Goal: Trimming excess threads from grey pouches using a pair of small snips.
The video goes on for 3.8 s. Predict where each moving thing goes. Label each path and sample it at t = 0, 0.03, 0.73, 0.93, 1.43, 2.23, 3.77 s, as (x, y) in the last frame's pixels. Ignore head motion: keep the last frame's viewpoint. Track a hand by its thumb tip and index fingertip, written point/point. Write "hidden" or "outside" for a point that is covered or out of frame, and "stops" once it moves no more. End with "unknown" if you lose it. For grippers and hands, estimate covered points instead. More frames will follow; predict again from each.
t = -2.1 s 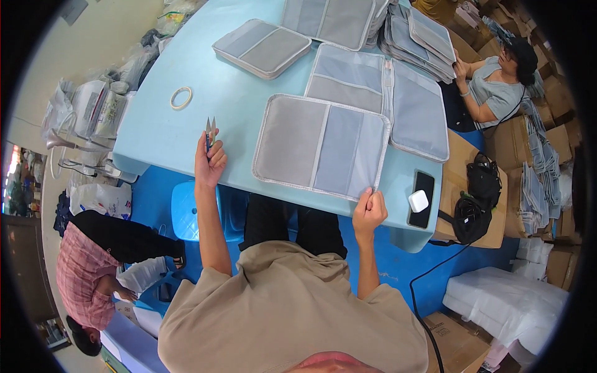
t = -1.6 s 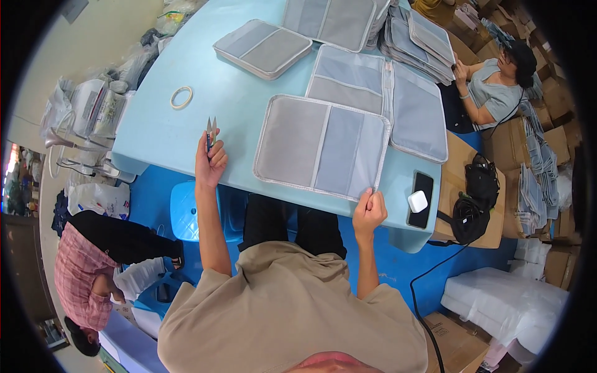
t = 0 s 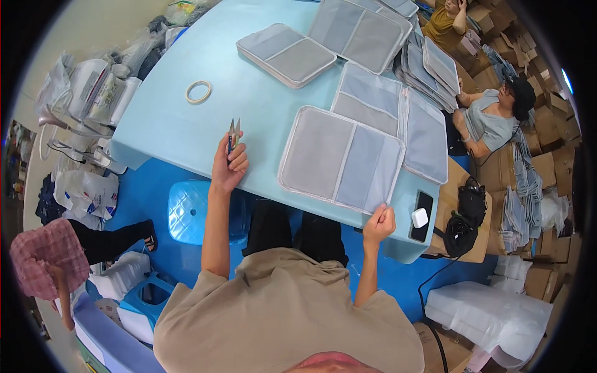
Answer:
small thread snips: (233, 136) (233, 136) (220, 136) (221, 136) (224, 135) (226, 134) hidden
left hand: (226, 135)/(241, 133) (226, 135)/(241, 133) (213, 136)/(228, 131) unknown
right hand: (383, 204)/(382, 220) (383, 205)/(382, 220) (378, 214)/(380, 228) (384, 212)/(388, 226) (385, 206)/(389, 221) (369, 212)/(374, 229) (291, 207)/(285, 211)

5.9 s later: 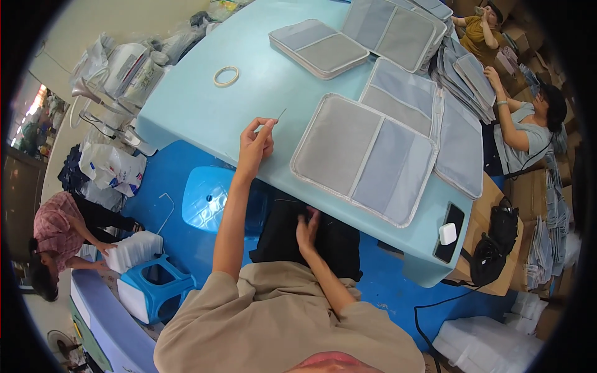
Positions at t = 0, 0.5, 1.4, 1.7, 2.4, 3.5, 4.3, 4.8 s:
grey mesh-pocket pouch: (366, 158) (366, 158) (366, 158) (366, 158) (366, 158) (367, 157) (365, 145) (347, 132)
right hand: (302, 216)/(309, 209) (333, 365)/(316, 362) (308, 367)/(302, 360) (317, 364)/(314, 359) (394, 225)/(403, 224) (390, 224)/(413, 196) (418, 193)/(420, 187) (387, 194)/(389, 189)

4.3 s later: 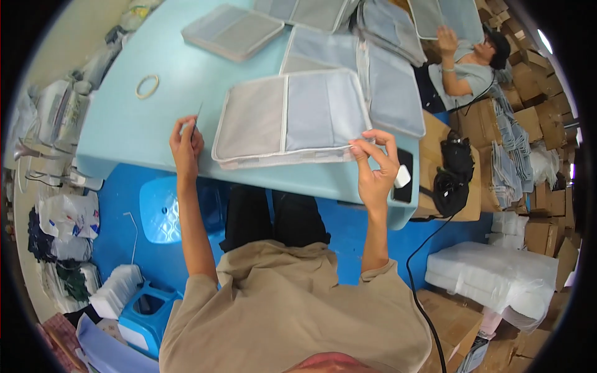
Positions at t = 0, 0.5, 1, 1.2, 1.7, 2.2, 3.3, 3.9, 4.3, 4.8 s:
small thread snips: (196, 121) (195, 115) (197, 114) (200, 113) (203, 111) (201, 116) (195, 116) (267, 146) (288, 144) (263, 177)
grey mesh-pocket pouch: (291, 116) (271, 108) (273, 112) (275, 111) (275, 109) (270, 110) (273, 109) (273, 109) (275, 111) (259, 140)
left hand: (192, 119)/(196, 116) (195, 119)/(195, 118) (199, 118)/(200, 117) (201, 116)/(201, 116) (203, 116)/(203, 116) (202, 120)/(202, 119) (195, 121)/(195, 121) (272, 151)/(265, 139) (292, 152)/(285, 143) (275, 188)/(264, 183)
right hand: (354, 146)/(356, 141) (326, 154)/(326, 149) (295, 163)/(288, 158) (299, 160)/(290, 153) (300, 154)/(293, 151) (294, 166)/(293, 163) (309, 164)/(315, 163) (306, 165)/(311, 167) (315, 188)/(321, 191) (294, 200)/(297, 194)

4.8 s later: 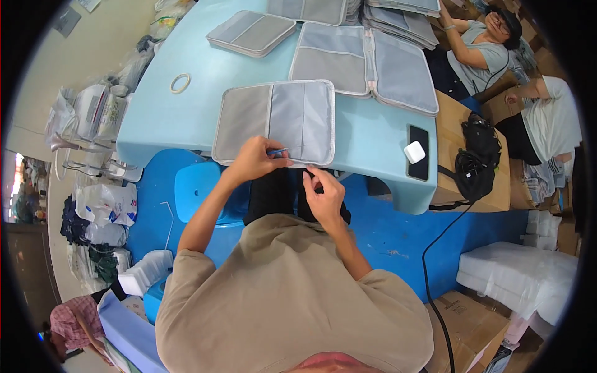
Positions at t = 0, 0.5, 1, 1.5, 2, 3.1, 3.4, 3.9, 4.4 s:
small thread snips: (278, 153) (263, 186) (271, 185) (265, 192) (269, 193) (257, 189) (250, 186) (266, 166) (249, 192)
grey mesh-pocket pouch: (274, 122) (272, 125) (274, 127) (273, 124) (272, 124) (272, 122) (272, 120) (272, 121) (272, 135)
left hand: (289, 163)/(279, 159) (275, 186)/(271, 187) (284, 184)/(281, 185) (281, 195)/(277, 194) (284, 196)/(281, 194) (271, 186)/(267, 189) (265, 182)/(262, 186) (268, 166)/(262, 158) (266, 186)/(259, 184)
right hand: (307, 174)/(309, 168) (296, 180)/(299, 165) (310, 172)/(304, 172) (312, 163)/(305, 160) (306, 159)/(306, 162) (307, 159)/(303, 158) (305, 160)/(304, 161) (304, 174)/(301, 177) (296, 179)/(299, 175)

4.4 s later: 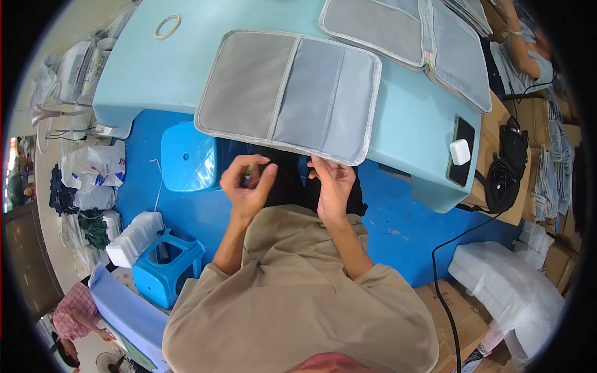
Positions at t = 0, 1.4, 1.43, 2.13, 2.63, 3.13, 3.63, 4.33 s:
small thread snips: (250, 171) (303, 166) (304, 166) (307, 175) (286, 171) (288, 172) (300, 160) (306, 156)
left hand: (274, 165)/(264, 160) (308, 156)/(306, 152) (308, 156)/(306, 152) (307, 174)/(306, 157) (292, 173)/(287, 162) (292, 173)/(287, 166) (303, 165)/(297, 150) (306, 164)/(304, 150)
right hand: (314, 157)/(318, 151) (322, 161)/(323, 154) (323, 162)/(323, 155) (321, 152)/(332, 156) (325, 153)/(322, 147) (327, 149)/(326, 146) (325, 154)/(339, 166) (327, 155)/(338, 175)

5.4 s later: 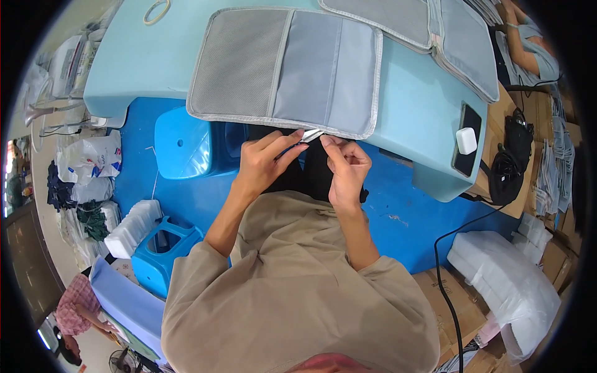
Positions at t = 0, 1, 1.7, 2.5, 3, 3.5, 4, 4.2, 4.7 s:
small thread snips: (303, 139) (304, 138) (302, 141) (300, 145) (300, 145) (297, 144) (291, 149) (283, 144) (296, 138)
left hand: (303, 148)/(301, 132) (301, 148)/(300, 133) (304, 149)/(299, 137) (307, 147)/(301, 139) (306, 148)/(300, 140) (302, 149)/(295, 138) (297, 151)/(292, 144) (304, 142)/(303, 147) (325, 131)/(324, 140)
right hand: (325, 141)/(335, 159) (327, 140)/(341, 159) (326, 142)/(336, 156) (327, 142)/(336, 157) (326, 144)/(337, 160) (332, 136)/(339, 147) (332, 133)/(342, 145) (331, 133)/(343, 148) (337, 136)/(347, 154)

